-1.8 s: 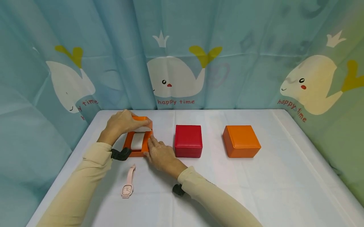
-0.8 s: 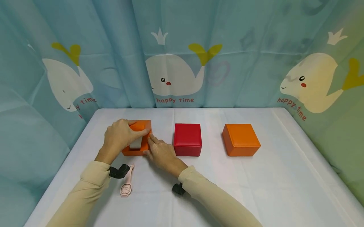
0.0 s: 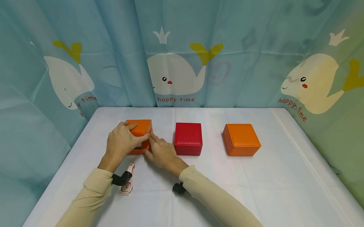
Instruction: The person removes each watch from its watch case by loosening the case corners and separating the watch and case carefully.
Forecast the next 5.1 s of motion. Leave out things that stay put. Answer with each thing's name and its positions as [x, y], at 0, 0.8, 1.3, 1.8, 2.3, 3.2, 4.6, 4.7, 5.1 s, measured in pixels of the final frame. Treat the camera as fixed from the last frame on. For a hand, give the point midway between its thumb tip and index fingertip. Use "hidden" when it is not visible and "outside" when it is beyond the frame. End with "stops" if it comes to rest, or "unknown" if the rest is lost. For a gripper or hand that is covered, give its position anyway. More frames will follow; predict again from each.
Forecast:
left hand: [139, 130] [140, 135] [142, 138] [142, 139] [143, 138] [177, 144] [180, 142] stops
right hand: [146, 144] [149, 144] [146, 141] [146, 141] [150, 146] [187, 131] [186, 136] stops

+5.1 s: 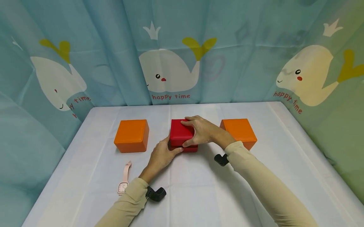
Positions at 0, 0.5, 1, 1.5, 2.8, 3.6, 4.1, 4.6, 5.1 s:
red watch box: [183, 136] [183, 136] [183, 135] [183, 135] [184, 134] [184, 134] [184, 133] [184, 129] [184, 127]
right hand: [182, 133] [182, 134] [182, 133] [182, 132] [182, 127] [181, 124] [181, 121] [183, 112] [185, 105]

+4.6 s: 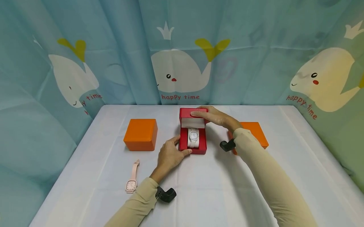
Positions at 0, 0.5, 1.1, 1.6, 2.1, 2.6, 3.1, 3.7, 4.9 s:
white wristwatch: [194, 136] [194, 136] [194, 136] [194, 136] [193, 137] [192, 137] [192, 138] [192, 151] [193, 174]
white watch cushion: [192, 139] [192, 139] [192, 139] [192, 139] [192, 137] [191, 137] [191, 136] [190, 150] [192, 177]
left hand: [185, 143] [185, 143] [184, 142] [188, 154] [187, 154] [188, 153] [188, 154] [182, 152] [189, 173]
right hand: [193, 113] [195, 106] [198, 108] [193, 136] [192, 138] [192, 138] [192, 138] [192, 153] [186, 179]

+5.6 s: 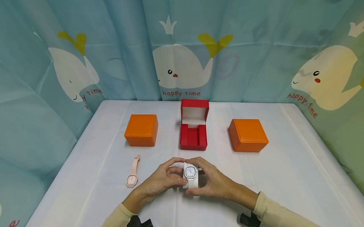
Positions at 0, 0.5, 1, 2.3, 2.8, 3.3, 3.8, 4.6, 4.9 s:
white wristwatch: [191, 173] [191, 174] [193, 174] [196, 177] [196, 179] [196, 180] [196, 182] stops
right hand: [185, 178] [186, 179] [189, 169] [190, 171] [190, 172] [192, 169] [192, 171] [193, 177] [193, 175]

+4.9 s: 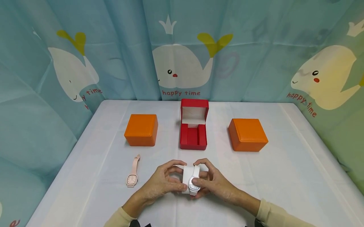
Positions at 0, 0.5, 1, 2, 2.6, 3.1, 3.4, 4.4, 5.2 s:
white watch cushion: [188, 179] [186, 172] [181, 166] stops
left hand: [186, 176] [183, 170] [177, 165] [175, 164] [175, 164] [176, 165] [176, 164] [176, 164] [177, 161]
right hand: [193, 174] [194, 168] [196, 168] [191, 172] [191, 170] [194, 168] [193, 166] [193, 173] [196, 167]

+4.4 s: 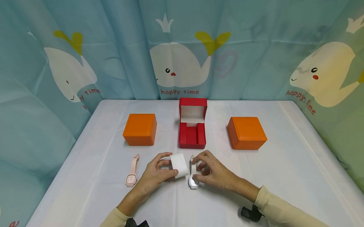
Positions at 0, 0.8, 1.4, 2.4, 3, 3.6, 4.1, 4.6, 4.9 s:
white watch cushion: [179, 165] [180, 164] [182, 167] [182, 156] [184, 152] [186, 146] [188, 142] [188, 137] [189, 136]
left hand: [175, 163] [176, 160] [180, 167] [179, 155] [182, 151] [184, 147] [185, 142] [185, 136] [186, 134]
right hand: [192, 172] [195, 166] [202, 146] [202, 139] stops

